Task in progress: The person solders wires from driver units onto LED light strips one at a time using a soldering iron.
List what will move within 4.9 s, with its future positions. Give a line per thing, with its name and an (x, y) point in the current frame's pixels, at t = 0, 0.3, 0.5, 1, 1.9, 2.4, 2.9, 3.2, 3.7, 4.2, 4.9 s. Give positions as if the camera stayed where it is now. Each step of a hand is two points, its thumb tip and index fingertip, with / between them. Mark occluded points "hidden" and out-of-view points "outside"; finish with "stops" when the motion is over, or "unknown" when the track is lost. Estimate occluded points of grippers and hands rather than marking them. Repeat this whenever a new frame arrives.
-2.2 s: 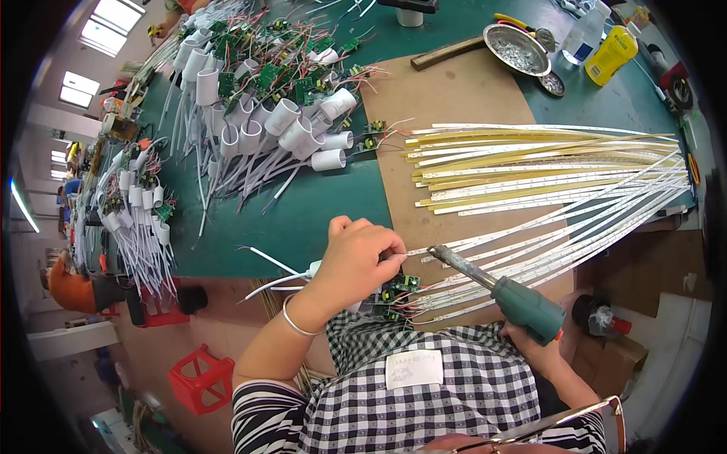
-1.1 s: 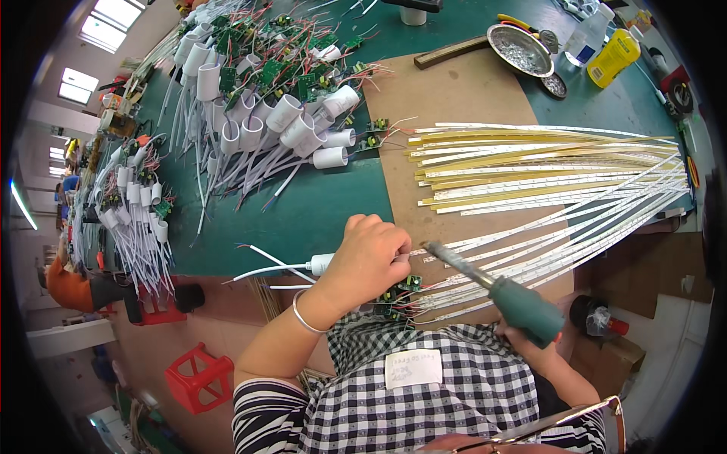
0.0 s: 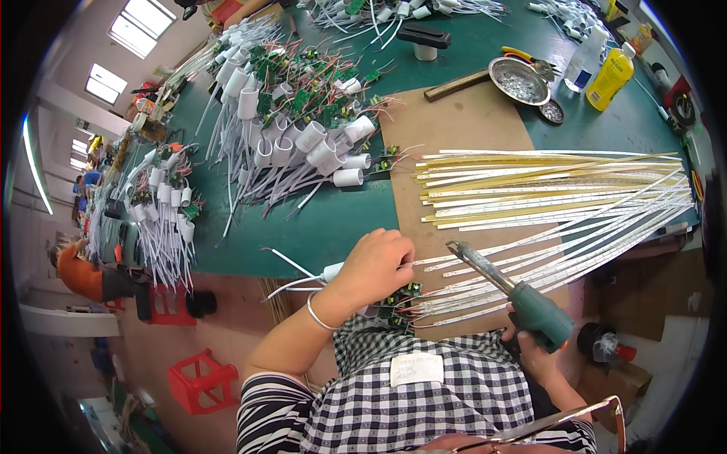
green soldering gun: (529, 308) (531, 308) (529, 310) (526, 308) (526, 316) (522, 321) (517, 326) (511, 327) (505, 323) (509, 325) (513, 327)
driver unit with white cap and cable: (349, 177) (349, 177) (346, 177) (339, 178) (352, 230) (353, 248) stops
left hand: (407, 266)/(404, 262) (392, 207)/(389, 200) (392, 172)/(396, 158) (404, 174)/(406, 167) (413, 258)/(415, 254) (408, 282)/(415, 276) (412, 277)/(416, 271) stops
right hand: (511, 333)/(516, 308) (515, 333)/(513, 306) (517, 332)/(512, 305) (510, 332)/(509, 308) (506, 338)/(510, 312) (501, 347)/(501, 329) (497, 353)/(499, 331) (492, 358)/(497, 331) (489, 352)/(494, 326) (490, 356)/(497, 327) (492, 357)/(497, 332)

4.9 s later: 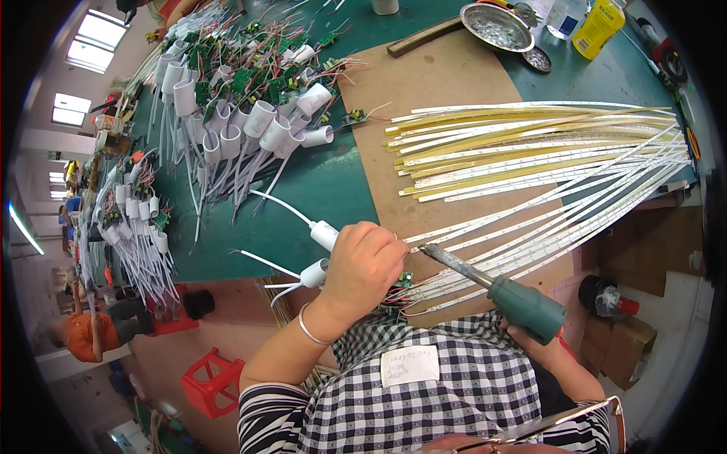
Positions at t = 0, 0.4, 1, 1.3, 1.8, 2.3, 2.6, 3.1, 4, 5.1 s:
green soldering gun: (515, 300) (518, 301) (515, 298) (515, 296) (516, 295) (515, 295) (516, 296) (513, 298) (506, 299) (539, 288)
right hand: (495, 333)/(498, 306) (499, 334)/(502, 305) (499, 334)/(503, 302) (499, 331)/(504, 302) (499, 330)/(503, 301) (499, 330)/(502, 298) (498, 331)/(505, 296) (494, 334)/(500, 301) (491, 330)/(494, 302) (521, 314)/(521, 292)

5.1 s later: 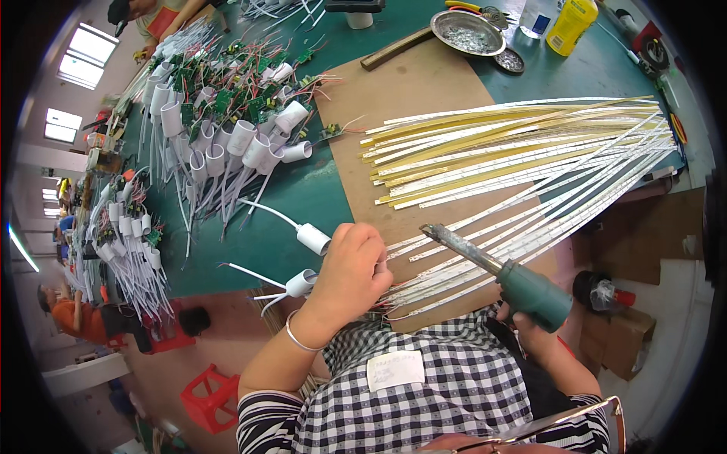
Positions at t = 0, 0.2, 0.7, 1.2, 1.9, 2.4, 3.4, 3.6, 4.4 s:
green soldering gun: (521, 286) (524, 283) (536, 295) (555, 307) (549, 277) (534, 281) (514, 314) (511, 313) (518, 317)
driver unit with white cap and cable: (314, 238) (313, 239) (312, 255) stops
driver unit with white cap and cable: (296, 152) (296, 152) (296, 152) (296, 152) (301, 182) (306, 209) (331, 245) stops
driver unit with white cap and cable: hidden hidden hidden hidden hidden (276, 182) (286, 205) stops
left hand: (379, 267)/(378, 261) (378, 267)/(377, 262) (383, 262)/(381, 260) (382, 252)/(379, 248) (352, 131)/(347, 126) (376, 225)/(375, 220) (394, 276)/(404, 268) stops
right hand: (505, 313)/(504, 291) (513, 316)/(507, 280) (522, 326)/(515, 294) (536, 332)/(531, 305) (534, 303)/(530, 278) (527, 307)/(515, 281) (494, 335)/(497, 312) (490, 337)/(497, 307) (495, 341)/(501, 304)

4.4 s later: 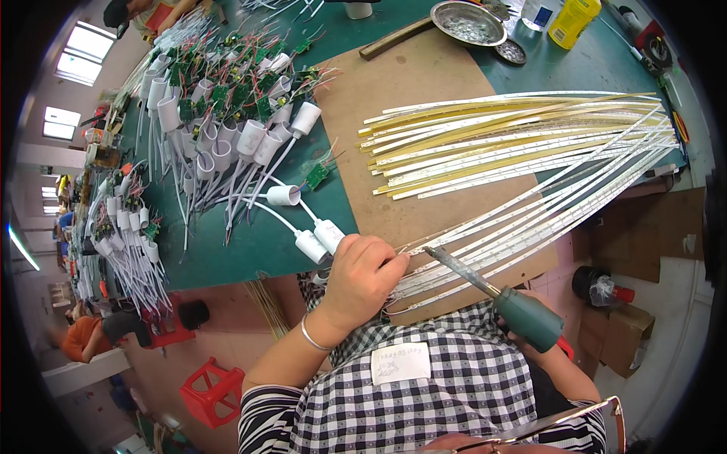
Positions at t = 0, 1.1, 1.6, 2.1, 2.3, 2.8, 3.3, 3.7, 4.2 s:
green soldering gun: (518, 311) (515, 304) (516, 304) (503, 307) (502, 307) (517, 304) stops

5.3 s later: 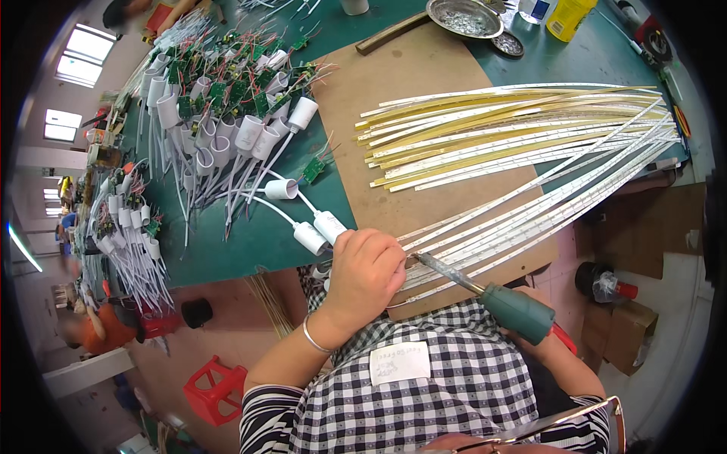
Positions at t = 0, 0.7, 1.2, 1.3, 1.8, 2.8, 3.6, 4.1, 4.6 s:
green soldering gun: (507, 305) (527, 296) (548, 279) (551, 275) (560, 264) (559, 272) (555, 263) (554, 261) (551, 267)
driver unit with white cap and cable: (310, 237) (310, 237) (310, 237) (310, 237) (310, 237) (310, 237) (320, 237) (334, 258) (328, 240)
driver unit with white cap and cable: (331, 227) (332, 225) (330, 223) (320, 235) (320, 235) (320, 235) (338, 226) (348, 243) (353, 230)
left hand: (397, 263)/(400, 258) (399, 263)/(401, 258) (410, 272)/(410, 253) (374, 294)/(406, 256) (221, 453)/outside outside (303, 234)/(340, 208) (331, 243)/(356, 216) (379, 290)/(403, 270)
right hand: (488, 328)/(498, 298) (508, 327)/(507, 293) (536, 308)/(520, 275) (542, 304)/(524, 271) (549, 305)/(529, 267) (547, 306)/(527, 267) (550, 295)/(529, 261) (550, 289)/(531, 259) (545, 297)/(528, 264)

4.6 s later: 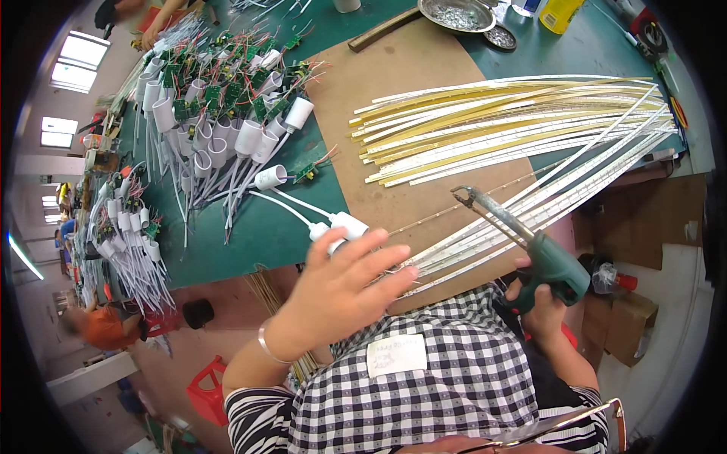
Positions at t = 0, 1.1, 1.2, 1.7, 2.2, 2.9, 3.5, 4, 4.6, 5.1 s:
green soldering gun: (549, 259) (477, 200) (484, 201) (519, 300) (515, 298) (560, 252) (557, 249) (562, 249) (565, 240) (577, 180)
driver unit with white cap and cable: (325, 236) (317, 236) (317, 236) (317, 236) (317, 236) (317, 236) (317, 236) (322, 235) (311, 281) (315, 283)
driver unit with white cap and cable: (349, 226) (335, 218) (335, 218) (336, 219) (336, 218) (339, 216) (339, 217) (340, 215) (318, 251) (308, 270)
left hand: (376, 284)/(400, 264) (398, 257)/(399, 253) (399, 257)/(400, 253) (401, 257)/(403, 253) (400, 257)/(403, 252) (405, 256)/(405, 250) (401, 257)/(404, 247) (290, 213)/(302, 197) (271, 276)/(280, 257) (301, 272)/(306, 249)
right hand: (543, 289)/(525, 256) (487, 230)/(453, 205) (491, 236)/(459, 209) (500, 326)/(506, 297) (497, 324)/(506, 291) (552, 281)/(532, 248) (548, 280)/(534, 246) (561, 278)/(534, 250) (565, 270)/(540, 243) (591, 211)/(554, 190)

